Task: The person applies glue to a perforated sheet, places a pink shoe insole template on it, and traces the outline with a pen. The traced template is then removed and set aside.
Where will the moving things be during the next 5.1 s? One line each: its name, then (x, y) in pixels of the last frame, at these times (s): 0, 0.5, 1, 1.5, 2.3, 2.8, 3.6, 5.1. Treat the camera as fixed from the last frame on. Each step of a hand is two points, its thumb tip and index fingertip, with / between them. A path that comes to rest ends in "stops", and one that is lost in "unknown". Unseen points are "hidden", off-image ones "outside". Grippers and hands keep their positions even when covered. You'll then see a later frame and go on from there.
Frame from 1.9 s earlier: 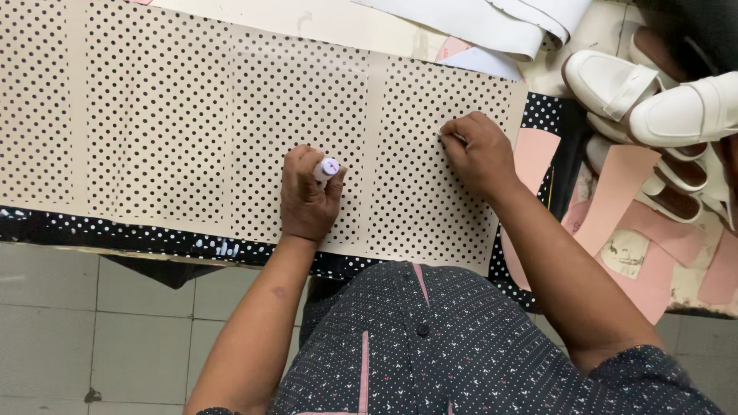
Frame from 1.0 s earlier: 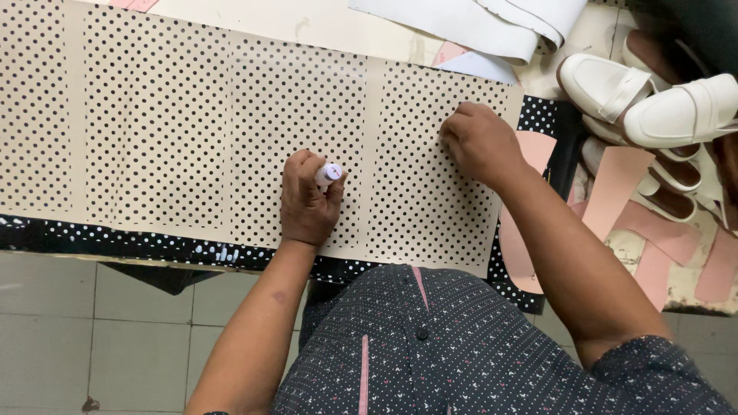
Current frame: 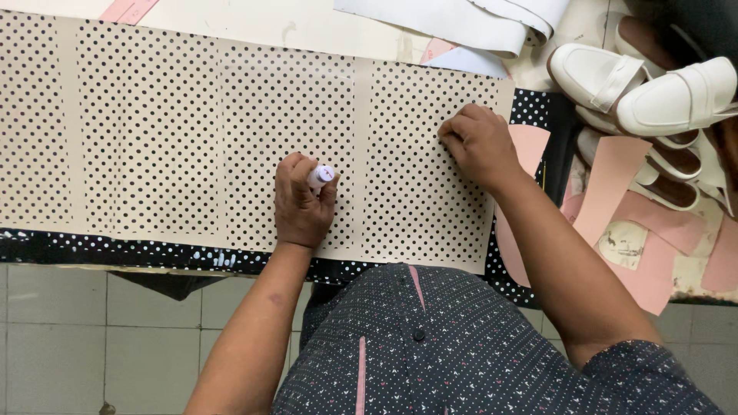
small white cotton wad: (439, 137) (455, 123) (471, 142) (453, 142) (466, 137) (452, 152) (462, 153) (454, 171)
left hand: (340, 169)/(315, 154) (336, 169)/(311, 155) (343, 170)/(319, 159) (345, 172)/(323, 169) (339, 172)/(319, 169) stops
right hand: (436, 132)/(438, 130) (456, 123)/(457, 122) (474, 146)/(474, 140) (451, 136)/(454, 138) (470, 138)/(474, 140) (452, 149)/(459, 151) (468, 158)/(467, 154) (460, 170)/(462, 171)

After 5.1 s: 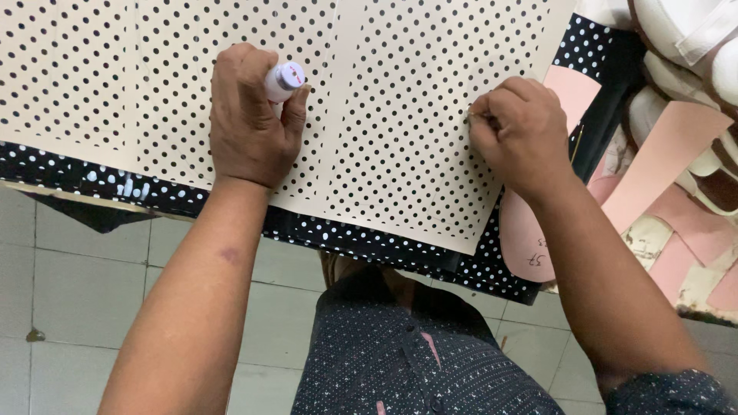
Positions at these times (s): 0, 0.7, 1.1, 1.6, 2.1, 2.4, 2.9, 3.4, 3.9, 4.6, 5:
small white cotton wad: (470, 115) (499, 113) (464, 134) (463, 131) (464, 142) (456, 148) (457, 145) (465, 149) (450, 159) (447, 160) (440, 177)
right hand: (478, 115)/(481, 117) (505, 115)/(506, 113) (472, 135)/(472, 131) (470, 131)/(471, 131) (475, 148)/(475, 140) (463, 146)/(467, 145) (462, 144)/(465, 143) (472, 156)/(477, 151) (457, 162)/(459, 160) (451, 162)/(456, 164) (445, 177)/(450, 179)

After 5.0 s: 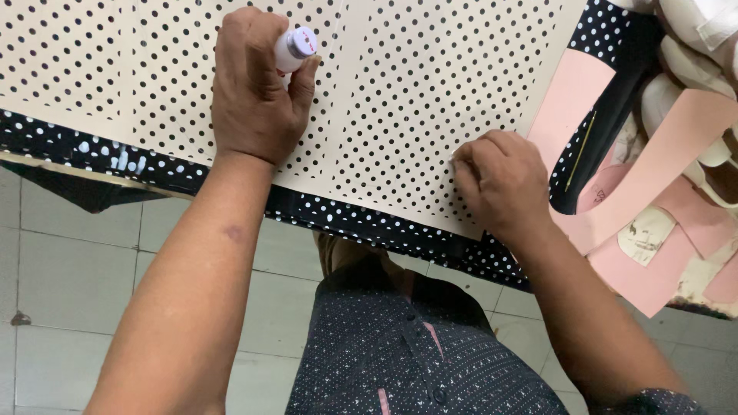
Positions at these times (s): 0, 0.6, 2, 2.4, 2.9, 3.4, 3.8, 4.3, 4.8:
small white cotton wad: (453, 161) (459, 159) (441, 190) (453, 187) (454, 213) (448, 218) (453, 211) (482, 220) (473, 223)
left hand: (311, 62)/(282, 36) (309, 63)/(281, 34) (304, 66)/(281, 36) (303, 68)/(280, 39) (303, 68)/(279, 39) (301, 69)/(277, 38) (303, 65)/(278, 37) (300, 68)/(277, 40) (298, 72)/(277, 38)
right hand: (458, 161)/(463, 163) (464, 162)/(469, 159) (442, 195)/(448, 193) (464, 196)/(465, 189) (459, 217)/(462, 215) (453, 222)/(459, 220) (459, 217)/(462, 213) (490, 220)/(493, 216) (476, 225)/(480, 222)

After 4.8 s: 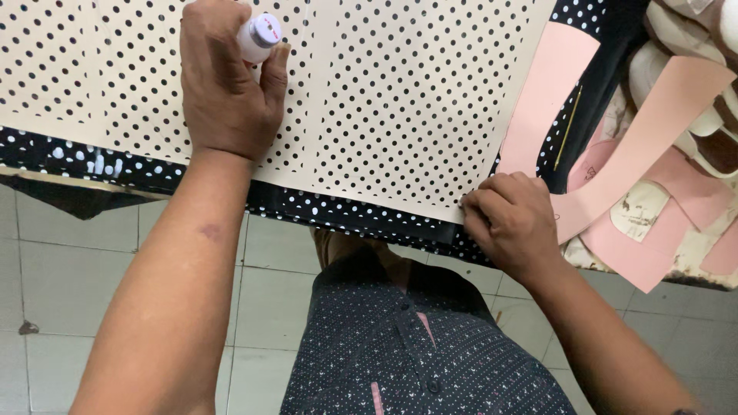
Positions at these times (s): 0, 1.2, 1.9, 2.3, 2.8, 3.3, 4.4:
small clear bottle with red label: (257, 39) (250, 121) (297, 156) (312, 135) (283, 102) outside outside
small white cotton wad: (462, 205) (374, 199) (345, 184) (357, 173) (351, 135) (423, 8) hidden
left hand: (272, 59)/(244, 23) (270, 146)/(263, 96) (300, 173)/(309, 139) (308, 146)/(336, 132) (295, 109)/(300, 70) outside outside
right hand: (466, 207)/(470, 203) (379, 211)/(374, 189) (348, 198)/(348, 183) (357, 182)/(354, 164) (351, 146)/(350, 146) (426, 21)/(428, 15) (406, 17)/(409, 13)

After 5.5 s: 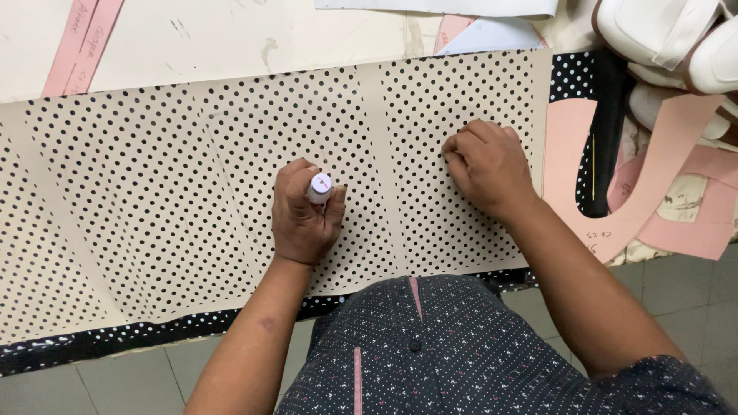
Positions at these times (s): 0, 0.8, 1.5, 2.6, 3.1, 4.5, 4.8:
small white cotton wad: hidden (460, 150) (449, 151) (445, 170) (445, 161) (458, 192) (442, 194)
right hand: (449, 154)/(452, 154) (462, 149)/(466, 152) (452, 154)/(454, 155) (449, 172)/(452, 172) (450, 163)/(454, 161) (463, 196)/(466, 193) (447, 195)/(451, 194)

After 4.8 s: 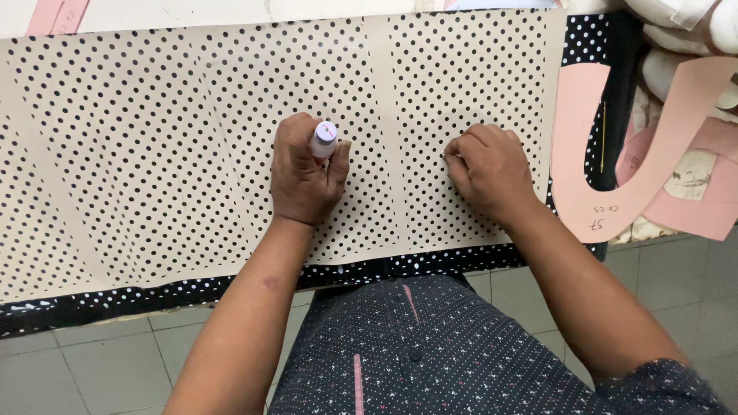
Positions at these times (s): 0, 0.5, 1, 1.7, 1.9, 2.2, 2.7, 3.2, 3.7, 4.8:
small white cotton wad: (446, 156) (447, 156) (455, 174) (449, 170) (473, 154) (454, 186) (451, 185) (464, 189) (457, 197) (455, 218)
right hand: (452, 157)/(456, 156) (453, 154)/(456, 154) (459, 177)/(464, 173) (454, 173)/(457, 173) (478, 158)/(481, 156) (457, 190)/(463, 188) (453, 186)/(456, 185) (467, 190)/(471, 185) (456, 194)/(456, 193) (455, 212)/(459, 213)

